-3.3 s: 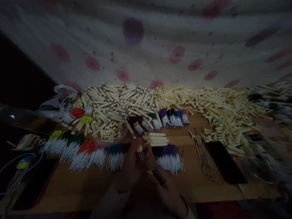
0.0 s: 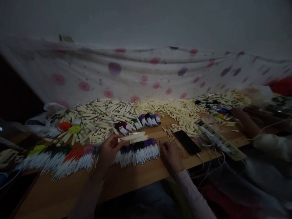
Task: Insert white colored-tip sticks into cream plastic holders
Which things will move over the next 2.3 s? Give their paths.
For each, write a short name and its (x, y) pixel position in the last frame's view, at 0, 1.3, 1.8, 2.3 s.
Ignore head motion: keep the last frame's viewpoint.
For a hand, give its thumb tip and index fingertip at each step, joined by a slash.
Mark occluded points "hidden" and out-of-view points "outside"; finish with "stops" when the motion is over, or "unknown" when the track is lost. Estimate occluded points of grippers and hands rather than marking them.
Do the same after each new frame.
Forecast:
cream slotted plastic holder: (129, 139) (144, 196) (148, 205) (141, 178)
white stick with purple tip: hidden (154, 202) (154, 209) (146, 179)
left hand: (124, 140)/(122, 138) (147, 194)/(139, 189) (151, 203)/(143, 197) (143, 176)/(139, 175)
right hand: (161, 147)/(163, 145) (161, 200)/(157, 210) (163, 209)/(155, 215) (150, 177)/(148, 173)

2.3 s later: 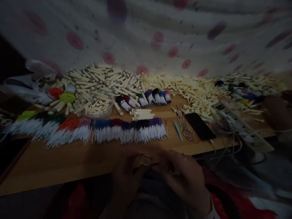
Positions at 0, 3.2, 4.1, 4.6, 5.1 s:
cream slotted plastic holder: (146, 160) (137, 143) (125, 148) (126, 147) (126, 145)
left hand: (148, 159)/(142, 156) (137, 142)/(137, 139) (126, 145)/(124, 143) (125, 144)/(125, 142) (125, 141)/(125, 142)
right hand: (159, 163)/(156, 157) (143, 140)/(139, 135) (136, 134)/(135, 136) (137, 133)/(137, 135) (136, 130)/(137, 133)

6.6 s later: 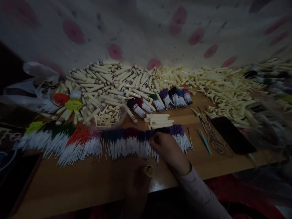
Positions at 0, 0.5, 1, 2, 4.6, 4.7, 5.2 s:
cream slotted plastic holder: (149, 171) (148, 172) (150, 172) (170, 180) (181, 176) (182, 176) (181, 174)
white stick with black tip: (152, 151) (164, 176) (159, 173) hidden hidden hidden hidden
left hand: (149, 167)/(146, 165) (149, 169)/(147, 166) (150, 169)/(147, 166) (163, 180)/(161, 166) unknown
right hand: (153, 141)/(152, 143) (174, 177)/(170, 177) (164, 173)/(156, 173) (166, 175)/(158, 166) (172, 172)/(170, 176) (171, 172)/(171, 177) (171, 171)/(174, 179)

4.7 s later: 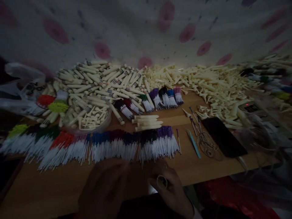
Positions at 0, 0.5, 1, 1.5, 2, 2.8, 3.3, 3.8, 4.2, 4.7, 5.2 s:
cream slotted plastic holder: (162, 182) (162, 179) (172, 177) (173, 174) (171, 180) (170, 178) (170, 182) (167, 174) (163, 170) (149, 164) (154, 163)
white stick with blue tip: hidden hidden hidden hidden hidden (94, 152) (92, 154) (91, 155) (91, 149) (124, 166) (133, 172)
left hand: (121, 167)/(128, 166) (104, 146)/(106, 147) (107, 145)/(106, 147) (105, 144)/(105, 145) (106, 142)/(107, 143) (101, 146)/(100, 149) unknown
right hand: (152, 177)/(151, 182) (152, 176)/(155, 185) (156, 175)/(159, 184) (158, 175)/(159, 183) (157, 177)/(157, 184) (154, 176)/(160, 185) (150, 184)/(158, 190) (152, 173)/(161, 184) (146, 169)/(146, 174) (129, 171)/(126, 177) (129, 175)/(137, 176)

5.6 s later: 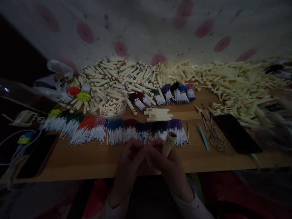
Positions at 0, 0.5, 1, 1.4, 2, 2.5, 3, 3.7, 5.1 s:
cream slotted plastic holder: (169, 143) (171, 137) (168, 135) (167, 135) (166, 134) (169, 131) (171, 132) (178, 140) (173, 140)
white stick with blue tip: (146, 151) (152, 155) (150, 145) (148, 144) (144, 147) (148, 147) (146, 156) (146, 161) (147, 159)
left hand: (146, 146)/(141, 152) (148, 148)/(147, 154) (147, 147)/(146, 149) (144, 145)/(147, 151) (146, 144)/(147, 146) (145, 143)/(147, 146) (151, 144)/(151, 150) (153, 152)/(152, 158) (142, 143)/(142, 149)
right hand: (148, 146)/(148, 149) (151, 144)/(146, 143) (149, 141)/(150, 141) (150, 141)/(152, 142) (151, 138)/(156, 144) (152, 137)/(159, 143) (153, 138)/(160, 144) (156, 146)/(155, 147) (156, 146)/(159, 149)

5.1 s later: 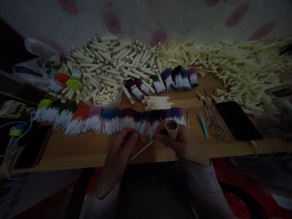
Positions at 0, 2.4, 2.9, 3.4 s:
cream slotted plastic holder: (172, 128) (168, 146) (169, 147) (170, 136)
right hand: (153, 136)/(157, 139) (156, 145)/(153, 144) (156, 142)/(154, 144) (154, 140)/(155, 139)

